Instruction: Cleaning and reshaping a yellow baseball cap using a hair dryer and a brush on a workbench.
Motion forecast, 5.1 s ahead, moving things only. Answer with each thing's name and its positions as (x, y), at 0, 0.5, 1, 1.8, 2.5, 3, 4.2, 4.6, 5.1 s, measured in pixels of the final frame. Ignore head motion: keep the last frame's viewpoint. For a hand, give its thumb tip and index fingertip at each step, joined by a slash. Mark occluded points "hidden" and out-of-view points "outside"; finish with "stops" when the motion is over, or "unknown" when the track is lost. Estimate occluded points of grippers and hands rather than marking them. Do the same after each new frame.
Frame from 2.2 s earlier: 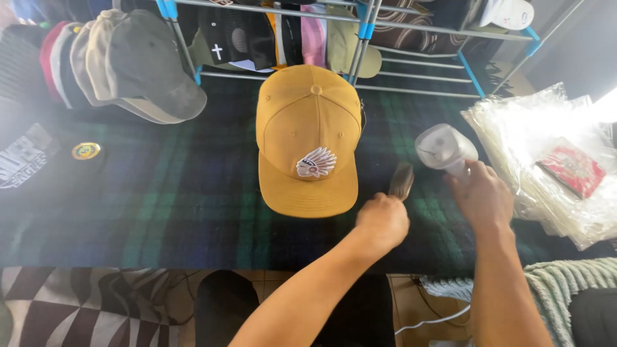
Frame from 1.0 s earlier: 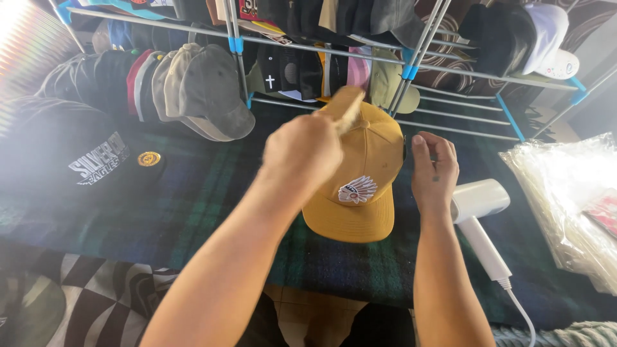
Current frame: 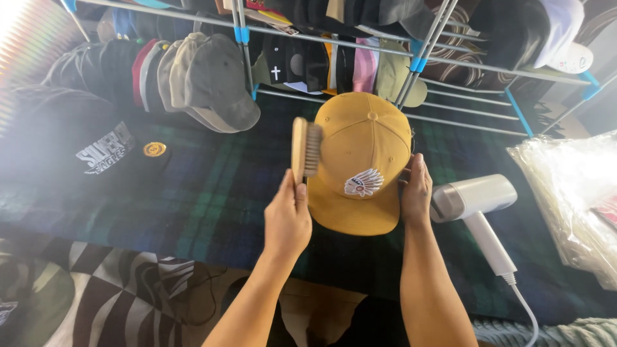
wooden brush: (304, 154) (292, 143) (275, 154) (285, 139) (340, 111) (325, 161) (343, 93) (339, 111) (298, 173)
left hand: (304, 186)/(291, 171) (293, 174)/(284, 160) (278, 178)/(281, 172) (282, 163)/(288, 155) (325, 152)/(320, 126) (322, 198)/(307, 175) (314, 111)/(313, 117) (320, 140)/(315, 118) (294, 191)/(287, 183)
right hand: (422, 154)/(403, 152) (421, 155)/(400, 154) (423, 144)/(396, 150) (415, 147)/(416, 133) (413, 153)/(420, 141) (414, 161)/(418, 152) (408, 154)/(405, 146) (406, 146)/(406, 137) (416, 147)/(409, 145)

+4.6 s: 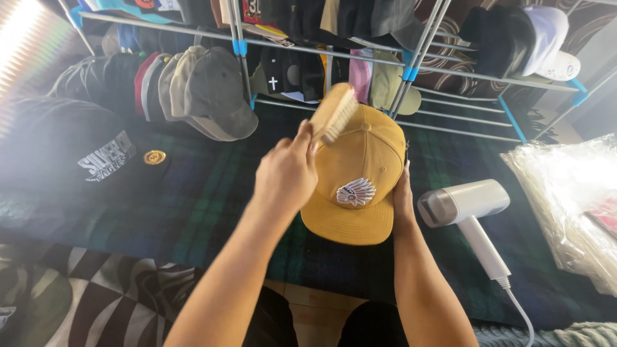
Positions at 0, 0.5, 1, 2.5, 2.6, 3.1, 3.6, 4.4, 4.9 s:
wooden brush: (331, 118) (293, 179) (359, 135) (288, 229) (297, 227) (360, 231) (416, 230) (355, 231) (375, 228)
left hand: (312, 146)/(307, 125) (289, 196)/(282, 189) (338, 165)/(336, 138) (320, 258)/(304, 264) (329, 261)/(323, 260) (306, 223)/(315, 209) stops
right hand: (397, 152)/(397, 143) (407, 153)/(401, 151) (398, 155)/(388, 154) (321, 306)/(332, 257) (331, 291)/(330, 252) (386, 271)/(388, 253) (437, 269)/(442, 255) (395, 244)/(387, 234) (411, 257)/(408, 238)

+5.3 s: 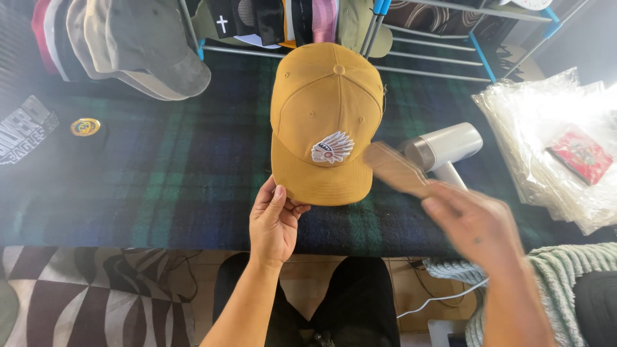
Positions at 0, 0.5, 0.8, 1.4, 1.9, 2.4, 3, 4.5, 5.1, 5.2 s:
wooden brush: (399, 172) (322, 212) (407, 158) (341, 107) (405, 137) (405, 116) (389, 62) (390, 42) (380, 51) (384, 55)
left hand: (280, 188)/(284, 170) (278, 189)/(279, 173) (280, 188)/(281, 173) (278, 188)/(281, 173) (281, 188)/(284, 173) (254, 154)/(239, 142) (279, 151)/(270, 131) stops
right hand: (426, 201)/(426, 183) (352, 236)/(350, 226) (421, 197)/(426, 186) (368, 150)/(368, 136) (412, 174)/(410, 169) (412, 140)/(402, 139) (411, 105)/(407, 85) (415, 69)/(406, 72) (408, 65)/(405, 68) (409, 65)/(403, 63)

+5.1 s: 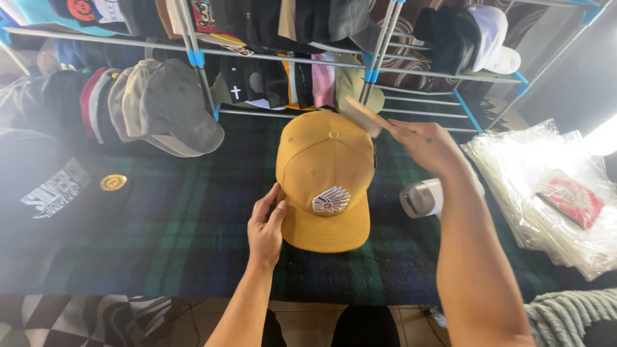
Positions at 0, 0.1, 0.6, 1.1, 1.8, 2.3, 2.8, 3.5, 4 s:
yellow baseball cap: (325, 179) (325, 179) (325, 179) (325, 179) (325, 179) (325, 173) (336, 144) (362, 205) (341, 140)
wooden brush: (368, 117) (372, 119) (385, 141) (374, 142) (367, 125) (417, 163) (443, 135) (493, 76) (403, 59)
left hand: (284, 204)/(275, 186) (284, 204)/(275, 185) (283, 204)/(274, 187) (281, 204)/(273, 187) (281, 203)/(274, 185) (295, 224)/(287, 205) (342, 190)/(305, 162) (380, 88)/(370, 65) (299, 106)/(296, 96)
right hand: (393, 128)/(391, 129) (394, 127)/(390, 124) (402, 161)/(395, 156) (392, 177)/(393, 162) (377, 138)/(375, 147) (372, 212)/(390, 210) (386, 177)/(403, 188) (403, 154)/(441, 156) (361, 114)/(381, 113)

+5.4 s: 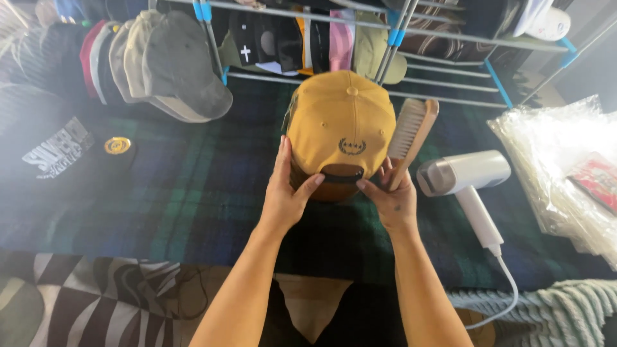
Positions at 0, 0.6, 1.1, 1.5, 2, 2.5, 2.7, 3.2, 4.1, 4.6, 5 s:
wooden brush: (411, 138) (391, 88) (317, 188) (318, 158) (299, 193) (335, 153) (288, 180) (274, 179) (288, 157) (282, 138) (356, 79)
left hand: (323, 178)/(286, 138) (297, 168)/(275, 145) (261, 165)/(269, 150) (243, 165)/(257, 152) (240, 166)/(255, 154) (221, 188)/(239, 173) (307, 210)/(281, 183) (270, 181)/(264, 173) (286, 180)/(277, 161) (280, 165)/(269, 142) (307, 106)/(304, 93)
right hand: (350, 181)/(379, 184) (414, 131)/(424, 86) (355, 216)/(333, 189) (355, 197)/(342, 173) (338, 221)/(334, 215) (352, 202)/(363, 176) (311, 241)/(313, 207) (383, 193)/(380, 183) (395, 142)/(393, 138) (396, 151)/(390, 147) (395, 149)/(389, 145)

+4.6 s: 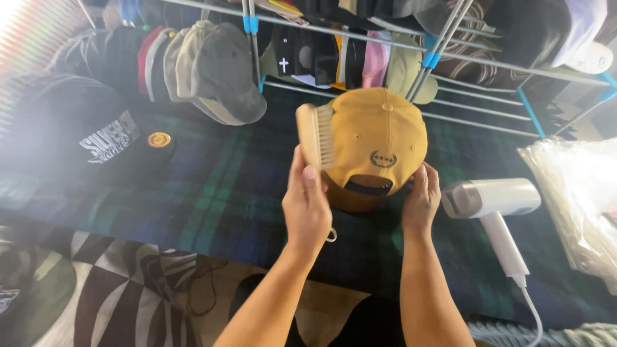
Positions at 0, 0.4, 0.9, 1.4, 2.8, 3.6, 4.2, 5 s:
wooden brush: (313, 143) (393, 93) (324, 103) (313, 186) (398, 199) (434, 129) (422, 159) (455, 126)
left hand: (309, 168)/(300, 145) (343, 114)/(341, 101) (319, 113)/(309, 107) (330, 208)/(309, 203) (329, 176)/(317, 151) (335, 179)/(318, 152) stops
right hand: (422, 166)/(416, 162) (421, 164)/(415, 160) (419, 165)/(413, 163) (339, 252)/(341, 213) (379, 216)/(370, 229) (451, 147)/(436, 162) (431, 166)/(418, 177) (465, 157)/(455, 149)

